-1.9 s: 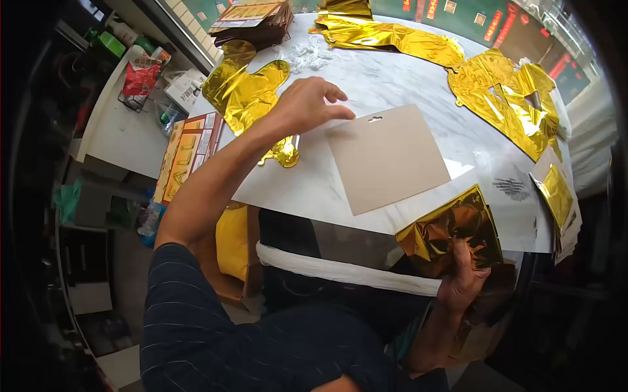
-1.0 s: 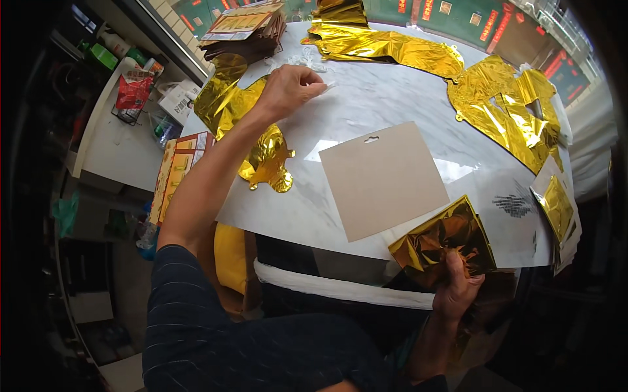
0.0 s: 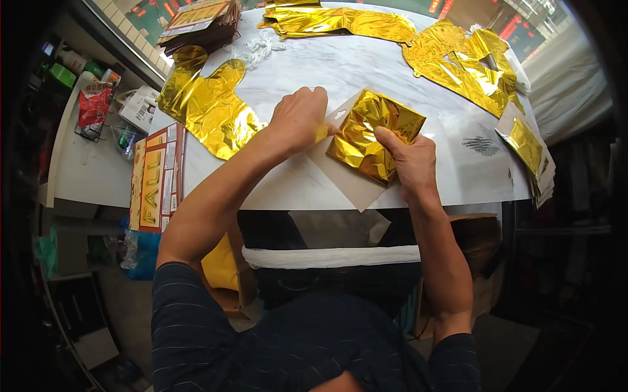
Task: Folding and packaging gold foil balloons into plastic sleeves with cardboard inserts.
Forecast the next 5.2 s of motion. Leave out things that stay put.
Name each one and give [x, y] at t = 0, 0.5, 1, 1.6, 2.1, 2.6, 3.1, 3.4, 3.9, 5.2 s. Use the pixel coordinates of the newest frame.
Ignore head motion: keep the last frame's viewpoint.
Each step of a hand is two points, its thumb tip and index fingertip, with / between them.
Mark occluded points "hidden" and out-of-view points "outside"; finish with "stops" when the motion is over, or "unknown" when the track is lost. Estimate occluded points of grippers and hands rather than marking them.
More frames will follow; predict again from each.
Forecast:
folded gold foil balloon: [374, 134] [375, 144] [382, 151] [390, 162] [408, 193] [423, 211] [433, 218] [441, 231] [485, 253] [479, 238]
cardboard insert with hang hole: [362, 149] [362, 157] [369, 161] [380, 160] [401, 189] [419, 206] [430, 213] [439, 224] [481, 247] [475, 231]
clear plastic sleeve with warning text: [478, 153] [478, 153] [478, 153] [478, 153] [478, 153] [478, 153] [478, 153] [478, 153] [478, 154] [410, 153]
left hand: [335, 129]/[316, 107] [327, 136]/[315, 132] [359, 149]/[360, 147] [373, 173]/[370, 155] [387, 199]/[380, 174] [383, 231]/[390, 190] [403, 222]/[402, 186] [418, 230]/[421, 196] [470, 180]/[467, 170] [401, 175]/[407, 170]
right hand: [378, 130]/[381, 129] [377, 138]/[380, 134] [385, 147]/[385, 144] [396, 162]/[391, 162] [431, 204]/[420, 187] [430, 219]/[428, 207] [437, 226]/[435, 212] [444, 240]/[445, 229] [488, 265]/[490, 256] [483, 254]/[487, 241]

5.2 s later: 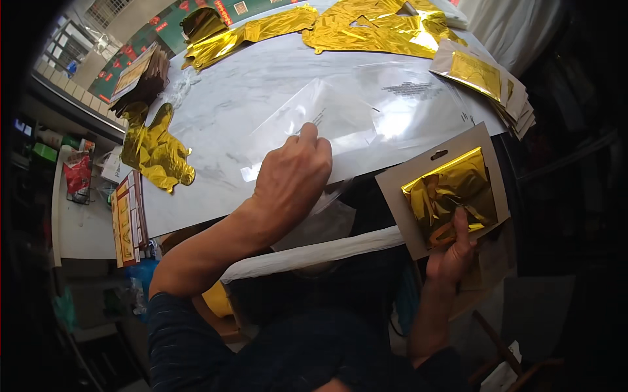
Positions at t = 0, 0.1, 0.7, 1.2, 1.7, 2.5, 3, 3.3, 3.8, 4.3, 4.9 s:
folded gold foil balloon: [449, 197] [433, 182] [386, 197] [383, 194] [381, 194] [384, 189] [389, 186] [393, 187] [384, 189] [375, 199] [367, 202]
cardboard insert with hang hole: [444, 191] [428, 176] [385, 194] [382, 192] [378, 193] [379, 189] [383, 184] [385, 185] [377, 188] [372, 196] [363, 200]
clear plastic sleeve with warning text: [312, 130] [293, 138] [305, 136] [305, 137] [302, 140] [305, 142] [306, 143] [307, 142] [305, 147] [302, 151] [299, 152]
left hand: [313, 156]/[316, 149] [297, 175]/[298, 168] [334, 155]/[331, 146] [352, 142]/[347, 137] [358, 127]/[357, 122] [355, 129]/[354, 122] [356, 131]/[357, 121] [359, 127]/[359, 120] [361, 135]/[361, 127] [331, 184]/[330, 176] [323, 203]/[335, 169]
right hand: [458, 214]/[462, 197] [445, 201]/[448, 183] [392, 209]/[403, 192] [389, 206]/[399, 190] [388, 205]/[394, 190] [390, 197]/[392, 186] [397, 191]/[397, 181] [401, 191]/[400, 181] [393, 194]/[390, 185] [375, 204]/[377, 192] [367, 208]/[369, 194]

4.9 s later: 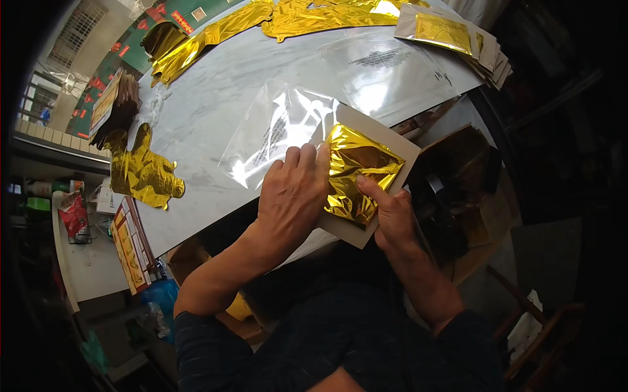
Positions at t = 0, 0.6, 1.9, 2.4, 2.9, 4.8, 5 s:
folded gold foil balloon: [359, 173] [356, 176] [323, 181] [322, 173] [315, 170] [290, 160] [288, 161]
cardboard insert with hang hole: [355, 172] [352, 177] [316, 179] [318, 173] [308, 171] [293, 162] [291, 162]
left hand: [316, 182]/[322, 147] [305, 181]/[318, 145] [316, 178]/[325, 154] [298, 191]/[299, 177] [304, 181]/[307, 162] [304, 184]/[324, 154] [309, 189]/[323, 156]
right hand: [360, 179]/[360, 165] [371, 194]/[365, 207] [353, 197]/[344, 215] [354, 191]/[346, 203] [339, 191]/[333, 208] [328, 184]/[323, 168] [326, 183]/[327, 162]

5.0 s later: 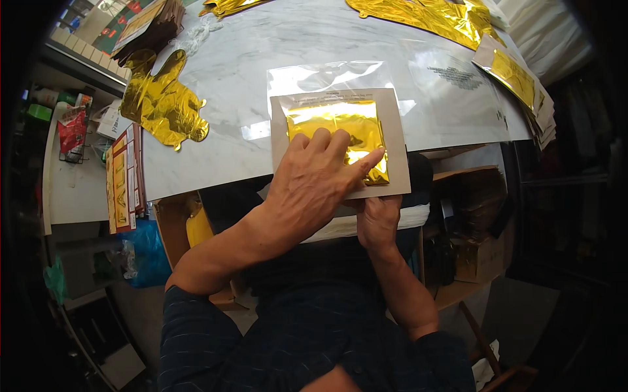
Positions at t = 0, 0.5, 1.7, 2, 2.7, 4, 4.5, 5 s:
folded gold foil balloon: [336, 141] [336, 150] [349, 165] [350, 165] [350, 163] [356, 171] [353, 169] [350, 166]
cardboard insert with hang hole: [339, 143] [336, 149] [347, 165] [347, 163] [348, 161] [354, 167] [350, 164] [346, 161]
clear plastic sleeve with warning text: [334, 122] [332, 134] [344, 153] [346, 151] [347, 153] [353, 163] [350, 163] [345, 159]
left hand: [352, 179]/[381, 151] [346, 196]/[360, 199] [328, 220]/[317, 199] [320, 214]/[322, 203] [323, 214]/[322, 199] [318, 237]/[319, 227] [352, 96]/[343, 92] [341, 94]/[339, 104]
right hand: [364, 177]/[370, 156] [370, 184]/[363, 176] [377, 200]/[377, 185] [375, 204]/[370, 190] [368, 209]/[360, 213] [377, 214]/[370, 212] [375, 208]/[369, 208] [375, 206]/[369, 208]

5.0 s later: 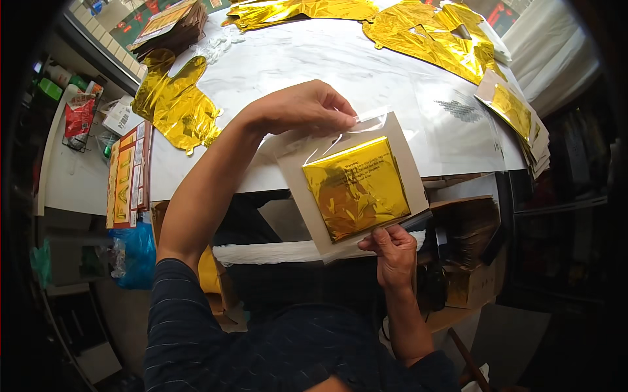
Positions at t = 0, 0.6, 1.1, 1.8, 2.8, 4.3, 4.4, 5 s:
folded gold foil balloon: [356, 188] [351, 184] [350, 185] [352, 183] [344, 176] [354, 168] [353, 167] [350, 152]
cardboard insert with hang hole: [353, 183] [348, 179] [346, 179] [349, 177] [341, 169] [352, 163] [351, 162] [350, 147]
clear plastic sleeve with warning text: [352, 181] [347, 179] [346, 179] [349, 178] [342, 171] [353, 165] [352, 165] [351, 150]
left hand: [355, 119]/[351, 128] [339, 119]/[349, 121] [338, 121]/[345, 122] [340, 119]/[338, 123] [341, 109]/[327, 116] [333, 114]/[332, 113] [334, 115]/[334, 111] [328, 105]/[332, 100]
right hand: [377, 228]/[371, 230] [380, 225]/[372, 226] [377, 225]/[370, 227] [377, 224]/[370, 226] [370, 215]/[364, 218] [374, 211]/[369, 207] [374, 210]/[369, 206] [363, 86]/[361, 80]

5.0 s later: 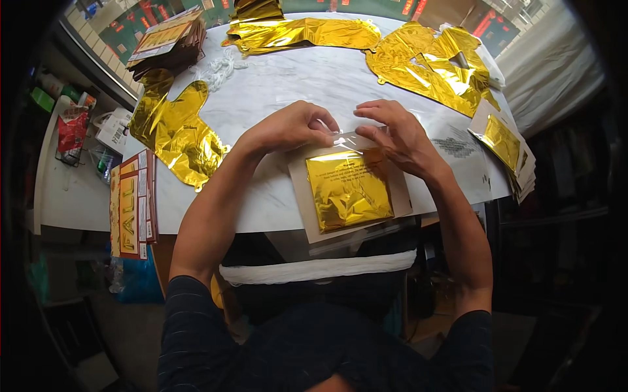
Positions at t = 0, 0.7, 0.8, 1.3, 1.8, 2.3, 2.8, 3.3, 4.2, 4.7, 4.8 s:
folded gold foil balloon: [349, 189] [346, 188] [349, 180] [354, 173] [362, 177] [354, 185] [346, 189] [349, 188] [336, 180] [329, 168] [327, 168]
cardboard insert with hang hole: [349, 185] [348, 183] [350, 174] [356, 169] [362, 173] [356, 180] [344, 184] [348, 183] [337, 178] [332, 166] [330, 165]
clear plastic sleeve with warning text: [350, 188] [348, 186] [350, 178] [357, 172] [362, 177] [356, 182] [345, 185] [349, 184] [337, 182] [331, 170] [329, 170]
left hand: [330, 143]/[332, 135] [329, 138]/[342, 127] [325, 133]/[337, 120] [325, 129]/[337, 116] [331, 130]/[342, 119] [333, 129]/[336, 130] [334, 132]/[327, 139] [328, 130]/[334, 132] [348, 221]/[369, 201] [347, 203]/[362, 189] [345, 202]/[360, 188]
right hand: [364, 129]/[362, 120] [375, 115]/[374, 123] [405, 112]/[393, 118] [389, 215]/[378, 206] [395, 213]/[386, 208] [389, 218]/[384, 213] [381, 220]/[377, 217] [384, 220]/[380, 218] [360, 227]/[344, 229] [341, 229]/[326, 231] [339, 229]/[325, 233]

